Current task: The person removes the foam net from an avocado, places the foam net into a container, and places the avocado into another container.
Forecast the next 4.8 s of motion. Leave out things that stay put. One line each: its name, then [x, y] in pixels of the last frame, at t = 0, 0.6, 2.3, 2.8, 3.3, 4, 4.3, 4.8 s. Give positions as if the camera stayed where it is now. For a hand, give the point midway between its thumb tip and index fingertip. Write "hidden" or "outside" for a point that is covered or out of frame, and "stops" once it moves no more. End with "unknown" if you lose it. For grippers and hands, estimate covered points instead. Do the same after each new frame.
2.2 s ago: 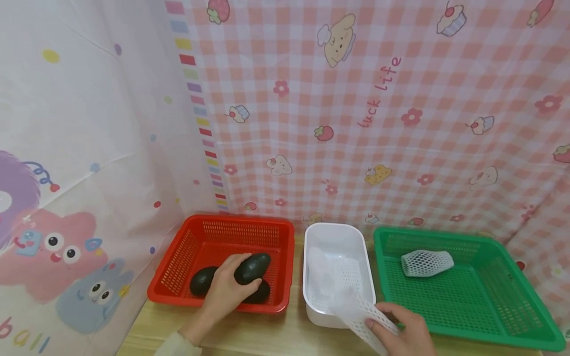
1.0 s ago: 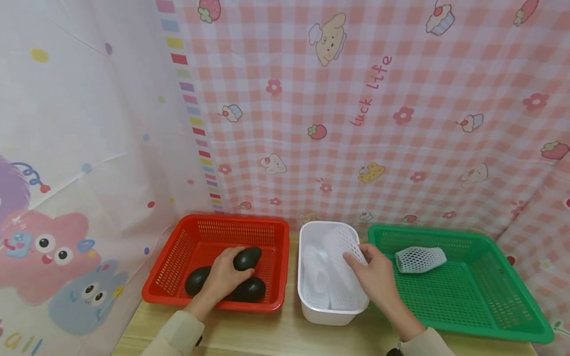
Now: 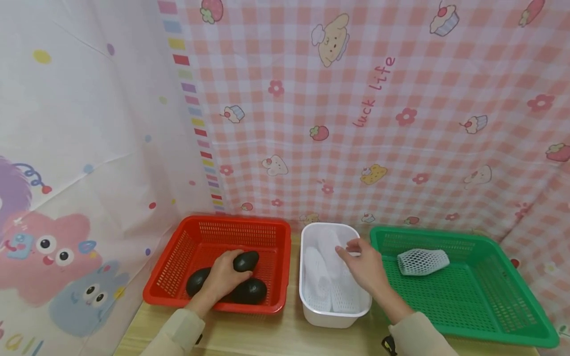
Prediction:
dark green avocado: [419, 262] hidden [417, 267] [420, 264] [422, 254] [422, 271] [415, 279] [393, 303]
white foam net: [423, 262] [423, 262] [411, 266] [414, 263] [417, 252] [418, 269] [411, 278] [390, 302]
left hand: [249, 258] [248, 259] [253, 263] [248, 262] [246, 256] [249, 261] [254, 267] [271, 287]
right hand: [340, 243] [370, 234] [412, 258] [411, 259] [413, 252] [409, 265] [403, 273] [381, 296]

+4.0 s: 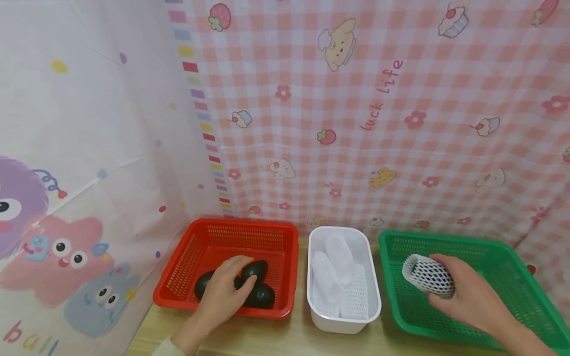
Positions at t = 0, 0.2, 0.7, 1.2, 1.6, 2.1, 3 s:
dark green avocado: [433, 277] [426, 285] [403, 309] [378, 337] [360, 347] [343, 350] [338, 353]
white foam net: [428, 275] [421, 284] [400, 308] [374, 335] [356, 346] [340, 349] [342, 351]
left hand: [257, 264] [261, 271] [278, 291] [292, 310] [304, 326] [313, 339] [324, 351]
right hand: [419, 271] [413, 278] [390, 302] [367, 326] [349, 336] [339, 343] [342, 344]

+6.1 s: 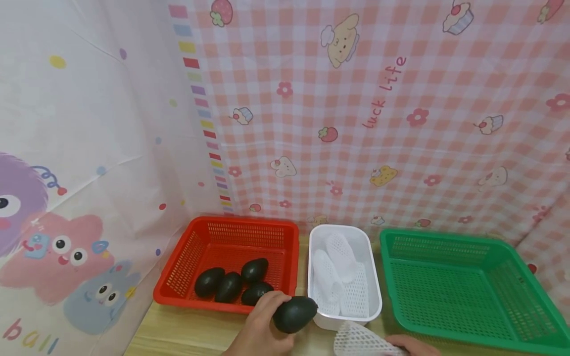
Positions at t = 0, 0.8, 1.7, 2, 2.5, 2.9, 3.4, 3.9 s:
dark green avocado: [295, 313] [275, 274] [273, 265] [274, 265] [275, 265] [275, 266] [275, 268] hidden
white foam net: [365, 343] [368, 330] [353, 286] [347, 283] [341, 292] stops
left hand: [294, 312] [276, 270] [272, 261] stops
right hand: [376, 339] [375, 326] [358, 287] [351, 284] [349, 288] [355, 293] [365, 297] unknown

